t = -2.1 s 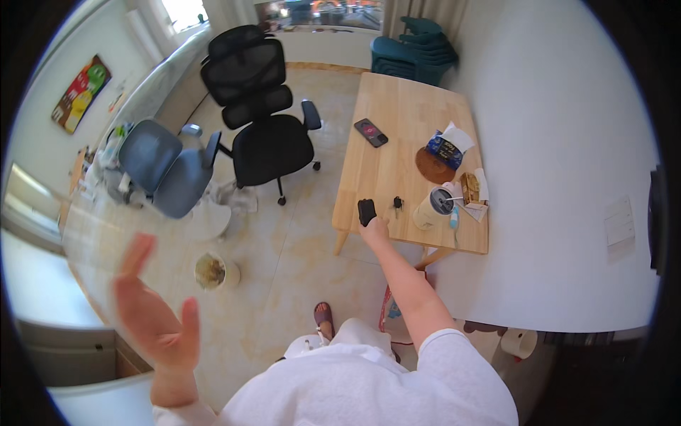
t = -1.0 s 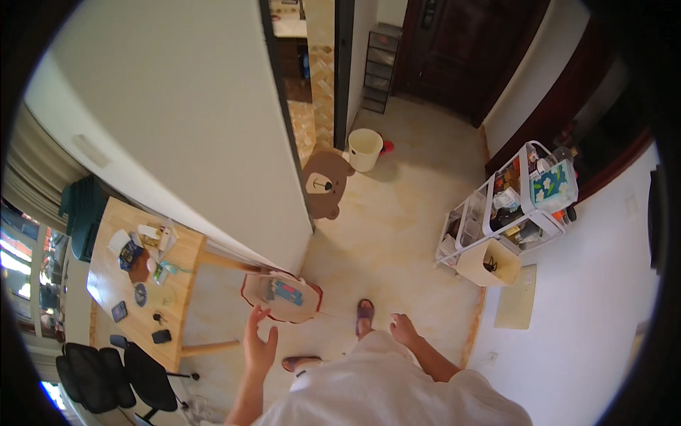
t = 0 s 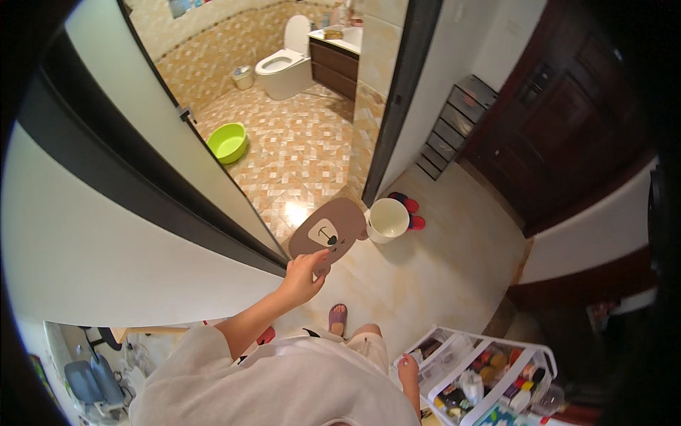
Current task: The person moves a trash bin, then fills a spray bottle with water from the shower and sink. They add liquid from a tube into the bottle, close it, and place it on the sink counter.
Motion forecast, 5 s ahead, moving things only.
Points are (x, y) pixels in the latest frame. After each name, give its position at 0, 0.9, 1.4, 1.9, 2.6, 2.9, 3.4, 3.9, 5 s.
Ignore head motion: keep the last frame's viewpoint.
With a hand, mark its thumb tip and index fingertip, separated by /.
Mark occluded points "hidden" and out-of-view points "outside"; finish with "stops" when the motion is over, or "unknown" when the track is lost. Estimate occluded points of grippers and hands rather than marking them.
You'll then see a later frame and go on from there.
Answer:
cream trash bin with bag and rubbish: (243, 77) (243, 77) (243, 77) (243, 77) (243, 77) (243, 77) (243, 77) (236, 81) (179, 142)
left hand: (321, 276)/(326, 251) (224, 165)/(213, 156) (209, 133)/(188, 132) (188, 125)/(169, 130) (154, 146)/(160, 157) (175, 107)/(177, 114) (204, 49)/(199, 54) (205, 53)/(202, 60) (160, 85)/(157, 89)
right hand: (399, 361)/(402, 356) (332, 139)/(332, 139) (316, 118)/(318, 121) (280, 86)/(280, 87) (253, 60)/(256, 62) (241, 61)/(242, 63) (228, 69)/(229, 72) (233, 74)/(233, 76) (167, 120)/(169, 119)

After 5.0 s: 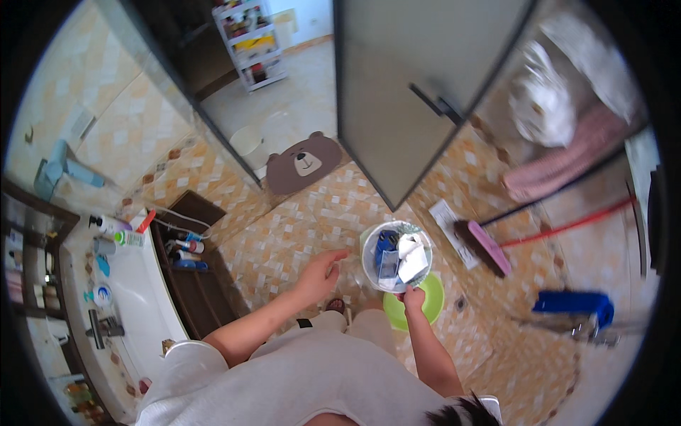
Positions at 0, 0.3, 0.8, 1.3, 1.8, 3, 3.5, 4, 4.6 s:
cream trash bin with bag and rubbish: (396, 257) (358, 208) (299, 161) (264, 144) (245, 184) (272, 206) (269, 199) (245, 171) (234, 148)
left hand: (337, 266)/(345, 252) (298, 248)/(299, 235) (269, 230)/(266, 221) (248, 202)/(248, 196) (269, 250)/(270, 249) (307, 259)/(309, 260) (310, 258)/(309, 259) (313, 254)/(311, 255) (311, 240)/(308, 241)
right hand: (407, 285)/(404, 290) (378, 230)/(375, 236) (327, 169)/(332, 176) (291, 148)/(293, 156) (267, 180)/(275, 184) (292, 199)/(294, 189) (290, 191)/(293, 191) (263, 170)/(266, 174) (258, 144)/(259, 148)

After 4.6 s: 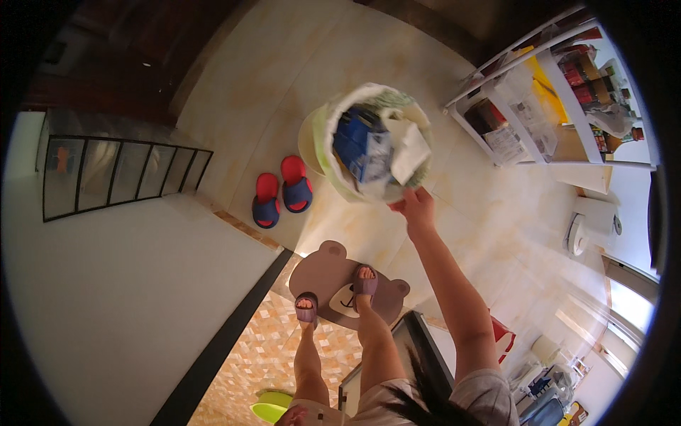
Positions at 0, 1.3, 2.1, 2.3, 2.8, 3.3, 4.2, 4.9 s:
cream trash bin with bag and rubbish: (373, 144) (389, 184) (389, 184) (389, 184) (389, 184) (389, 184) hidden hidden
brown bear-shaped mat: (347, 290) (347, 290) (349, 305) (341, 312) (317, 385) outside outside outside
left hand: (300, 415)/(299, 400) (270, 414)/(269, 399) (268, 399)/(257, 387) (268, 410)/(258, 397) outside/(238, 414) outside outside outside
right hand: (406, 188)/(400, 189) (397, 284)/(403, 276) (383, 303)/(390, 303) (364, 319)/(367, 318) (333, 377)/(335, 375) (286, 404)/(288, 402) (209, 424)/(209, 419) outside

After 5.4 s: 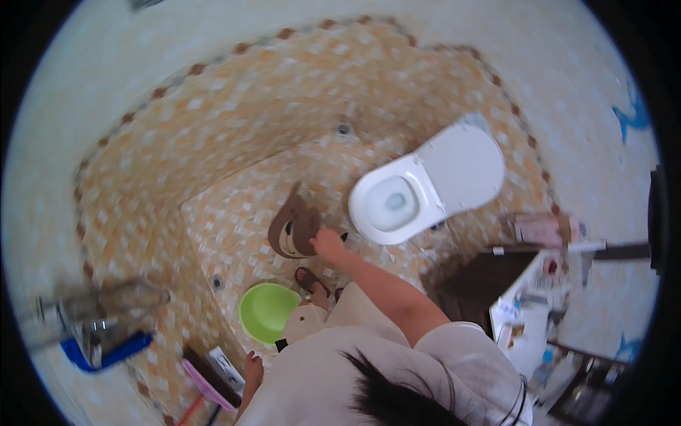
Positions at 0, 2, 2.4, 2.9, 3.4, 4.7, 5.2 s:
brown bear-shaped mat: (295, 227) (305, 189) (316, 198) (321, 197) (356, 185) (422, 206) (429, 187)
white toilet lid: (462, 167) (462, 167) (468, 174) (454, 184) (379, 218) stops
left hand: (259, 359)/(253, 351) (294, 242)/(289, 237) (277, 249)/(271, 247) (255, 260)/(253, 258) (270, 250)/(266, 246) (290, 277)/(288, 257) (276, 331)/(259, 316)
right hand: (308, 243)/(319, 246) (301, 237)/(301, 231) (475, 166)/(488, 152) (471, 193)/(476, 187) (360, 238)/(370, 229) (428, 251)/(426, 251) (442, 153)/(434, 141)

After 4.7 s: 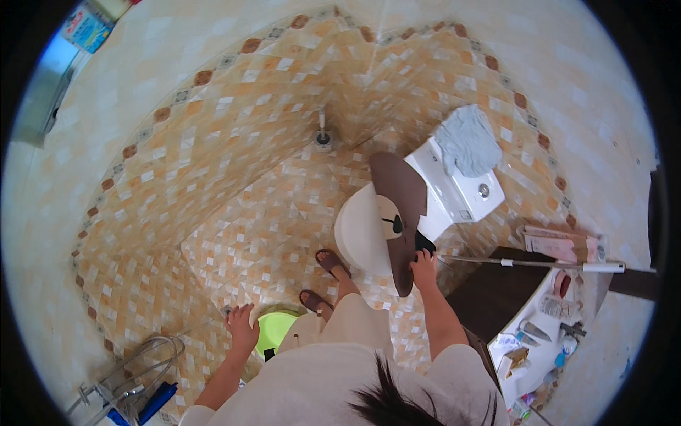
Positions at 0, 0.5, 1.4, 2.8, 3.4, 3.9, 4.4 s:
brown bear-shaped mat: (400, 218) (387, 224) hidden hidden hidden hidden (387, 271)
chrome shower faucet handle: (130, 403) (130, 403) (130, 403) (130, 410) (132, 412) (133, 416) (137, 419)
left hand: (256, 322)/(251, 304) (260, 362)/(246, 350) (297, 384)/(284, 384) (348, 401)/(342, 402) (339, 407)/(332, 408) (338, 416)/(331, 415) outside
right hand: (413, 269)/(411, 268) (364, 199)/(351, 182) unknown

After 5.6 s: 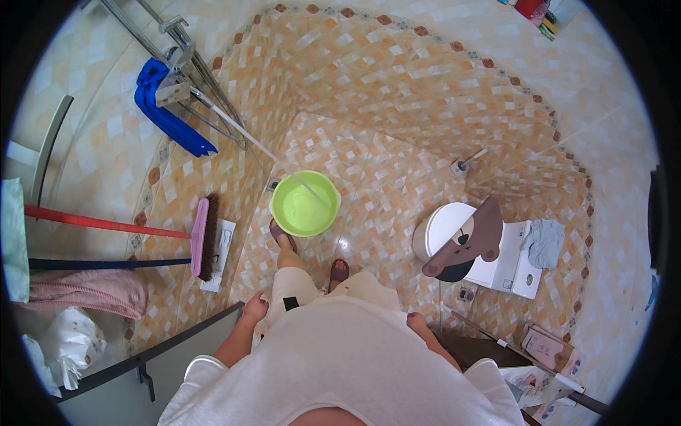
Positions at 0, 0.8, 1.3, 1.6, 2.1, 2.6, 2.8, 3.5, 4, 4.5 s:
left hand: (266, 303)/(260, 291) (270, 306)/(266, 293) (277, 303)/(273, 291) (273, 307)/(269, 294) (252, 233)/(249, 225) (195, 106)/(191, 107) (188, 104)/(196, 102) (192, 103)/(201, 100) (188, 101)/(196, 99) (187, 101)/(195, 100)
right hand: (406, 317)/(404, 316) (400, 315)/(400, 313) (403, 314)/(400, 312) (401, 310)/(399, 308) (402, 308)/(400, 307) (390, 313)/(387, 311) (381, 308)/(378, 306) (364, 328)/(363, 326) (365, 321)/(364, 318) (363, 342)/(361, 338)

